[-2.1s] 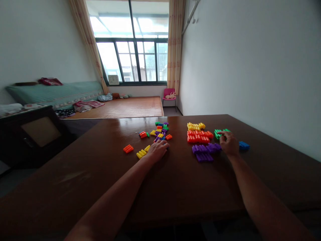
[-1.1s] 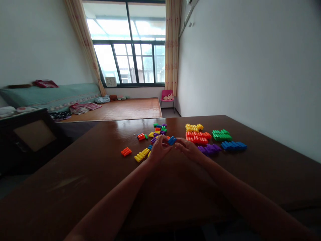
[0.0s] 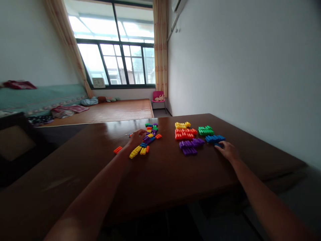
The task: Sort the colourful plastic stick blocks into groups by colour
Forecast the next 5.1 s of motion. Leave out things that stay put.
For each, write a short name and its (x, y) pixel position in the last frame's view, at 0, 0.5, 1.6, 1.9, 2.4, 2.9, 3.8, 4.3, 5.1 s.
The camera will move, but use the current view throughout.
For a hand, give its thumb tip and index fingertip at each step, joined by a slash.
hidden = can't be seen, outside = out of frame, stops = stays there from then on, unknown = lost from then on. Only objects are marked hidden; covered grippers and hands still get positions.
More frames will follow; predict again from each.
blue stick block: hidden hidden (149, 144) (154, 139) (151, 139) (147, 139) (210, 135) (221, 145) (219, 147)
blue stick block: (143, 145) (143, 145) (141, 148) (141, 148) (142, 147) (141, 141) (136, 147) stops
left hand: (146, 134)/(147, 134) (143, 147)/(146, 144) (143, 149)/(144, 144) (141, 148)/(141, 146) (141, 151)/(142, 147) (143, 144)/(141, 143) (135, 144)/(137, 143) (132, 142)/(135, 142) (136, 150)/(136, 147)
right hand: (217, 146)/(219, 145) (163, 145)/(160, 142) (152, 147)/(152, 142) (156, 143)/(154, 136) (151, 142)/(153, 138) (147, 142)/(148, 139) (211, 134)/(213, 134) (227, 143)/(229, 145) (157, 147)/(153, 145)

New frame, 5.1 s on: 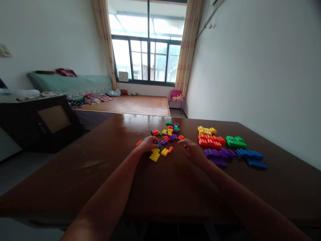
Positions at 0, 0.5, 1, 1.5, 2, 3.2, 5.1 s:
blue stick block: (159, 145) (175, 144) (220, 146) (258, 160) (256, 162) hidden hidden
blue stick block: hidden hidden hidden hidden hidden (175, 123) (266, 164)
left hand: (158, 146)/(158, 143) (175, 150)/(171, 145) (168, 141)/(166, 140) (167, 141)/(165, 141) (164, 140)/(163, 140) (159, 142)/(161, 142) (154, 135)/(154, 129)
right hand: (183, 148)/(179, 145) (176, 148)/(173, 143) (223, 147)/(225, 144) (255, 158)/(258, 161) (263, 161)/(262, 161) (174, 127)/(174, 124) unknown

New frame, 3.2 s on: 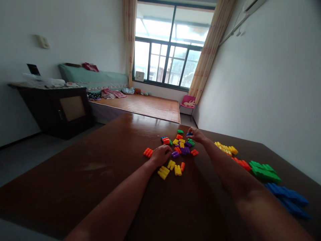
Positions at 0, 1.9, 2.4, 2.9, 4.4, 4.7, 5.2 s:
blue stick block: (190, 134) (319, 219) (319, 219) hidden hidden hidden hidden
blue stick block: (163, 139) hidden (167, 140) (181, 141) hidden (317, 216) (317, 216)
single orange stick block: (183, 167) (183, 167) (183, 167) (183, 167) (183, 167) (183, 164) (183, 160)
left hand: (170, 153)/(172, 153) (165, 143)/(165, 136) (166, 143)/(168, 138) (185, 141)/(183, 142) (177, 149)/(179, 148) (187, 173)/(186, 160) (174, 137)/(174, 146)

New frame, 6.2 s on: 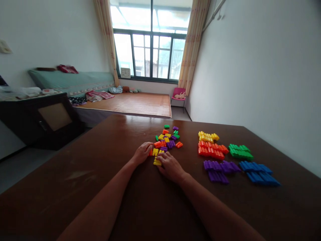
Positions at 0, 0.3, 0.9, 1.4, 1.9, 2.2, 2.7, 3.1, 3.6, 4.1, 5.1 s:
wide yellow stick block: (157, 161) (165, 163) (199, 145) (215, 137) (215, 137) (215, 137) hidden hidden hidden hidden hidden
yellow stick block: (155, 152) (155, 152) (155, 152) (155, 152) (155, 152) (156, 152) (157, 149) (194, 134) (217, 138) (216, 137) hidden
yellow stick block: (162, 156) (162, 156) (162, 156) (162, 156) (162, 156) (162, 156) (162, 156) (162, 156) (162, 156) (162, 156) (212, 132)

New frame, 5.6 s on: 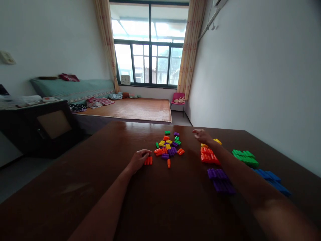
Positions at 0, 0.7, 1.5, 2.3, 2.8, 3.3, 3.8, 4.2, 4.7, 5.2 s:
yellow stick block: (162, 143) (172, 144) (218, 140) hidden hidden hidden hidden hidden hidden hidden
yellow stick block: (168, 147) (168, 147) (168, 147) (171, 145) (209, 136) (210, 142) hidden hidden hidden hidden
yellow stick block: hidden (161, 143) (161, 143) (161, 143) (161, 143) (161, 143) (161, 143) (160, 144) (164, 143) (156, 149)
purple stick block: hidden hidden hidden hidden hidden hidden hidden hidden (163, 149) (154, 153)
right hand: (195, 137)/(191, 134) (175, 141)/(175, 140) (216, 138)/(216, 138) (170, 144)/(170, 141) (207, 137)/(210, 137) (209, 142)/(212, 143) (190, 138)/(189, 138) (161, 146)/(158, 143) (165, 143)/(164, 142) (157, 148)/(157, 147)

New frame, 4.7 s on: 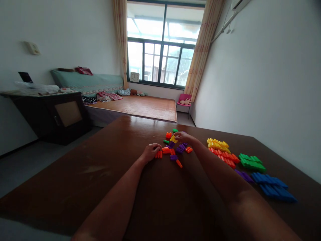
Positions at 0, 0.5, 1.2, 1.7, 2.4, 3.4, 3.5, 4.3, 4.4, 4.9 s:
yellow stick block: (174, 139) (167, 143) (227, 142) (226, 145) (225, 145) hidden hidden hidden hidden hidden
purple stick block: (171, 145) (164, 147) stops
purple stick block: hidden hidden (181, 150) (181, 150) (179, 149) (248, 175) (249, 176) (244, 189) stops
left hand: (160, 148)/(162, 148) (162, 148)/(164, 146) (163, 148)/(163, 146) (163, 148)/(163, 146) (158, 148)/(162, 147) (158, 149)/(159, 148) (157, 149)/(158, 148) (156, 152)/(158, 152) stops
right hand: (174, 139)/(173, 138) (167, 143)/(167, 142) (226, 142)/(228, 143) (224, 146)/(227, 149) (180, 148)/(177, 146) (245, 174)/(248, 174) (246, 177)/(249, 177) (258, 190)/(255, 185) (242, 184)/(238, 178) (175, 160)/(174, 155)

